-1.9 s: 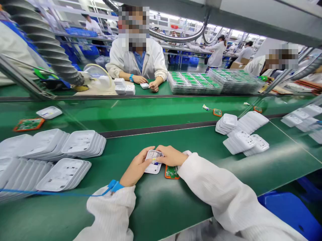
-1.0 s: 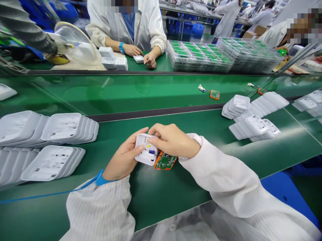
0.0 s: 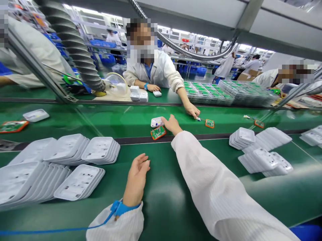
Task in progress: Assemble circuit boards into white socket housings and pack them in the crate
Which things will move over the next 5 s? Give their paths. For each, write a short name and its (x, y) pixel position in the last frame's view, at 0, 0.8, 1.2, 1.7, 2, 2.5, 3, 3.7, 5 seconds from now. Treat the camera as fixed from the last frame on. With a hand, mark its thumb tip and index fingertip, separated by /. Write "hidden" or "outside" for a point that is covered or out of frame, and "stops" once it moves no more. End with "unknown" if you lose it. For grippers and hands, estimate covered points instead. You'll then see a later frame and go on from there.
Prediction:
white socket housing: (177, 151) (176, 124) stops
orange-rimmed green circuit board: (180, 166) (172, 136) stops
stack of white socket housings: (277, 137) (277, 137) (277, 137) (277, 137) (277, 137) (277, 137) (277, 137) (277, 137) (208, 168)
left hand: (148, 159)/(145, 154) (169, 164)/(168, 164) (169, 165)/(168, 164) (169, 166)/(168, 164) (169, 166)/(168, 164) (170, 167)/(167, 163) (170, 168)/(167, 164) (170, 168)/(166, 164) (210, 168)/(196, 159)

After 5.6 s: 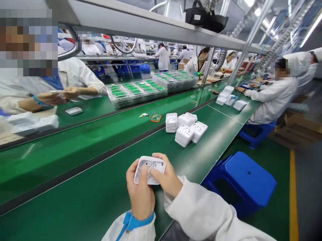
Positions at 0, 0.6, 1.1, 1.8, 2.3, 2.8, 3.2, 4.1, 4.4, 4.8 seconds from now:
stack of white socket housings: (150, 170) (206, 114) stops
orange-rimmed green circuit board: (156, 118) (156, 118) (156, 118) (156, 118) (129, 130) (104, 187) outside outside outside outside
left hand: (144, 166)/(139, 160) (166, 191)/(161, 178) (166, 189)/(162, 177) (163, 193)/(161, 179) (131, 208)/(131, 190) (88, 208)/(93, 200) outside/(73, 239) (94, 216)/(95, 214) (97, 215)/(97, 216) (96, 216)/(97, 220)
right hand: (150, 172)/(154, 155) (206, 110)/(205, 112) (208, 105)/(215, 104) (178, 137)/(182, 121) (128, 135)/(133, 125) (105, 189)/(111, 173) (83, 204)/(84, 201) (95, 207)/(98, 208) (93, 210)/(99, 210) (96, 211)/(101, 213)

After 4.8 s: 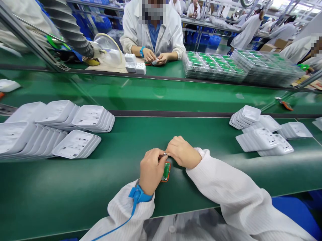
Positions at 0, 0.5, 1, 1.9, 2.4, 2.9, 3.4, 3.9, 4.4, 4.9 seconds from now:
orange-rimmed green circuit board: (166, 172) (159, 170) (164, 169) (182, 172) (182, 170) (183, 161) (183, 153) (184, 146) (181, 157) (178, 167)
white socket housing: (73, 143) (73, 143) (83, 142) (166, 162) (167, 161) (162, 153) (164, 153) (163, 156) (164, 159) (161, 152)
left hand: (164, 155)/(164, 157) (88, 148)/(85, 148) (76, 136)/(78, 136) (165, 151)/(162, 150) (164, 152)/(165, 148) (158, 146)/(159, 142) (159, 148)/(160, 142) (160, 149)/(160, 143) (161, 152)/(164, 144) (156, 142)/(157, 137)
right hand: (167, 152)/(167, 155) (160, 144)/(168, 142) (161, 151)/(159, 150) (170, 151)/(168, 152) (170, 152)/(169, 150) (163, 154)/(164, 155) (166, 150)/(166, 154) (162, 154)/(164, 157) (165, 159)/(172, 148) (162, 155)/(163, 144)

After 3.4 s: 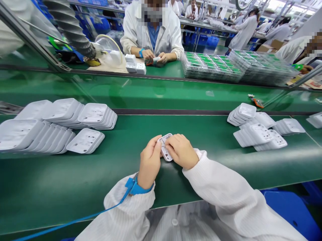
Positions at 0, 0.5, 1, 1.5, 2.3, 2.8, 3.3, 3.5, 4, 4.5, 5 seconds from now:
orange-rimmed green circuit board: (184, 147) (184, 141) (181, 151) (179, 161) (162, 94) stops
white socket housing: (166, 147) (165, 150) (166, 153) (163, 146) (166, 85) stops
stack of white socket housings: (257, 134) (257, 134) (257, 134) (257, 134) (257, 134) (252, 131) (256, 131) (240, 141) (189, 144) (199, 134) (203, 132)
stack of white socket housings: (242, 139) (242, 139) (242, 139) (242, 139) (242, 139) (242, 139) (242, 139) (242, 139) (242, 139) (240, 133) (228, 156)
left hand: (161, 142)/(162, 137) (161, 144)/(161, 139) (163, 146)/(165, 140) (158, 137)/(159, 133) (159, 138)/(155, 131) (192, 143)/(188, 135) (203, 146)/(200, 137) (207, 154)/(208, 135) (195, 145)/(187, 136) (199, 135)/(192, 130) (225, 161)/(220, 136)
right hand: (167, 145)/(167, 148) (164, 149)/(165, 151) (166, 153)/(173, 143) (163, 150)/(164, 140) (225, 136)/(234, 120) (247, 138)/(261, 125) (251, 138)/(268, 124) (241, 153)/(244, 132) (225, 144)/(225, 137) (236, 141)/(250, 129) (246, 156)/(221, 148)

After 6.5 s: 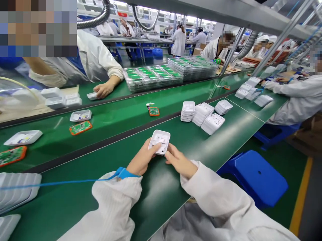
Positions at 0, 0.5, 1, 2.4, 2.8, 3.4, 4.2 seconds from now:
stack of white socket housings: (159, 145) (175, 120) (176, 120) (179, 117) stops
stack of white socket housings: (159, 141) (176, 115) (177, 114) (180, 110) (182, 111) stops
stack of white socket housings: (213, 123) (213, 123) (213, 123) (214, 123) (212, 123) (221, 117) (213, 123)
right hand: (166, 152)/(164, 143) (180, 123)/(178, 124) (200, 99)/(199, 94) (222, 120)/(223, 114) (213, 114)/(214, 105) (191, 100)/(188, 101) (209, 130)/(217, 116)

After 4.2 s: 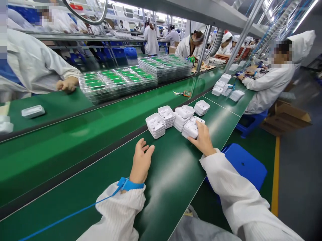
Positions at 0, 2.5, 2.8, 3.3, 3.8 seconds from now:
stack of white socket housings: (193, 128) hidden (155, 166) (152, 177) (149, 170)
white socket housing: hidden (191, 142) (181, 152) (162, 170) (159, 178)
right hand: (190, 137)/(196, 121) (190, 147)/(191, 136) (186, 142)/(177, 149) (159, 162)/(166, 162) (162, 186)/(166, 160)

